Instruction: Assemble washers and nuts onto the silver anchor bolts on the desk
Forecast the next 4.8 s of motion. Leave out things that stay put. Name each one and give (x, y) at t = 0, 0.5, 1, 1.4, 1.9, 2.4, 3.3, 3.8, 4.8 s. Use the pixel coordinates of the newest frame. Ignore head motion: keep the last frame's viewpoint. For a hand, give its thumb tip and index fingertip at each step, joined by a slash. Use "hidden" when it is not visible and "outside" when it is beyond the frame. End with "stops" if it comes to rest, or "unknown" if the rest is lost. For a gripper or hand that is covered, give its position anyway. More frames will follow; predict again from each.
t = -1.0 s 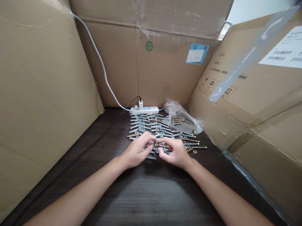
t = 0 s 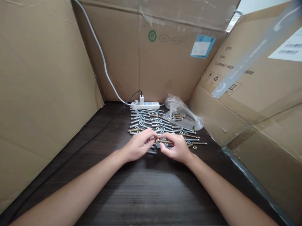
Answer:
gold flat washer: hidden hidden hidden hidden (160, 137) (157, 138) (155, 138) (153, 141) hidden
left hand: (154, 140)/(158, 141) (154, 140)/(156, 141) (155, 144)/(157, 141) (152, 143)/(152, 146) (156, 136)/(155, 144) (154, 140)/(156, 145) (153, 139)/(155, 143) (155, 138)/(155, 144) (156, 137)/(155, 146)

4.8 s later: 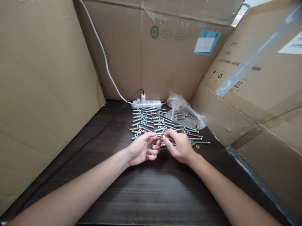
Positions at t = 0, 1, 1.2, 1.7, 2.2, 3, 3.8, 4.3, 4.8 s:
gold anchor bolt: (163, 137) (164, 142) (168, 144) (175, 147) stops
left hand: (158, 136)/(157, 144) (164, 141)/(162, 149) (164, 146)/(162, 152) (161, 152)/(161, 152) (162, 151)/(159, 151) (182, 170)/(182, 167) (196, 195)/(189, 177) (194, 190)/(187, 170) (196, 199)/(191, 186)
right hand: (164, 139)/(165, 141) (164, 141)/(166, 147) (163, 141)/(167, 146) (183, 147)/(183, 150) (181, 152)/(179, 152) (181, 141)/(180, 140) (181, 138)/(179, 140) (183, 137)/(181, 140) (199, 126)/(197, 127)

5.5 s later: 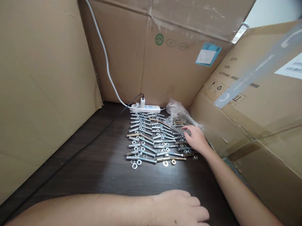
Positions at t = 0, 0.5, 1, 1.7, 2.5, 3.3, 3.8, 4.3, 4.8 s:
short silver anchor bolt: hidden (179, 126) (179, 124) (160, 140) (160, 142) (160, 146) stops
silver hex nut: hidden hidden hidden (158, 141) (157, 142) (157, 146) stops
left hand: outside outside (181, 187)/(182, 181) (156, 146)/(159, 143) (155, 146)/(157, 143) (154, 144)/(155, 145) (153, 146)/(158, 146) (156, 147)/(162, 146) (156, 146)/(153, 152)
right hand: (186, 132)/(182, 129) (181, 129)/(178, 125) (181, 128)/(179, 125) (164, 145)/(159, 142) (159, 146)/(156, 143) (158, 150)/(157, 147) (161, 151)/(157, 146) stops

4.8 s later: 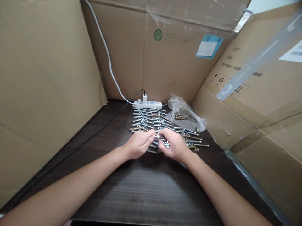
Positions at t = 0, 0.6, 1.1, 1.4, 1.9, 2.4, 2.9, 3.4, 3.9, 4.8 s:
left hand: (155, 136)/(153, 142) (155, 137)/(158, 138) (154, 138)/(158, 139) (153, 138)/(160, 139) (154, 138)/(160, 138) (155, 137)/(154, 142) (154, 137)/(157, 139) (154, 138)/(159, 137) (155, 138)/(154, 143) (155, 138)/(157, 137)

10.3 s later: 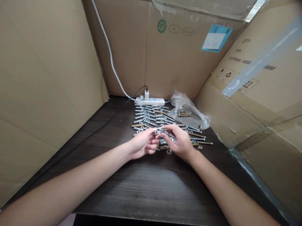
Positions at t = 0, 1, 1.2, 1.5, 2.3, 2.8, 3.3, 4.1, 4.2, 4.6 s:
short silver anchor bolt: (164, 132) (163, 135) (163, 135) (163, 135) (170, 134) (173, 129) (172, 126) (167, 126) (163, 129) (163, 134)
silver hex nut: (155, 135) (155, 138) (155, 138) (155, 139) (154, 143) hidden hidden hidden hidden hidden
silver flat washer: (158, 132) (157, 135) (157, 136) (156, 138) (156, 143) hidden hidden hidden hidden hidden
left hand: (158, 129)/(157, 139) (158, 132)/(158, 139) (158, 132)/(159, 139) (158, 132)/(159, 140) (159, 141)/(159, 143) (158, 144)/(157, 142) (161, 141)/(158, 144) (159, 134)/(159, 142) (159, 131)/(159, 141) (162, 133)/(155, 139)
right hand: (163, 135)/(162, 130) (161, 137)/(158, 135) (161, 137)/(157, 135) (161, 137)/(158, 135) (168, 136)/(166, 136) (170, 130)/(167, 129) (173, 126)/(170, 126) (168, 128)/(164, 126) (165, 131)/(161, 128) (162, 136)/(158, 133)

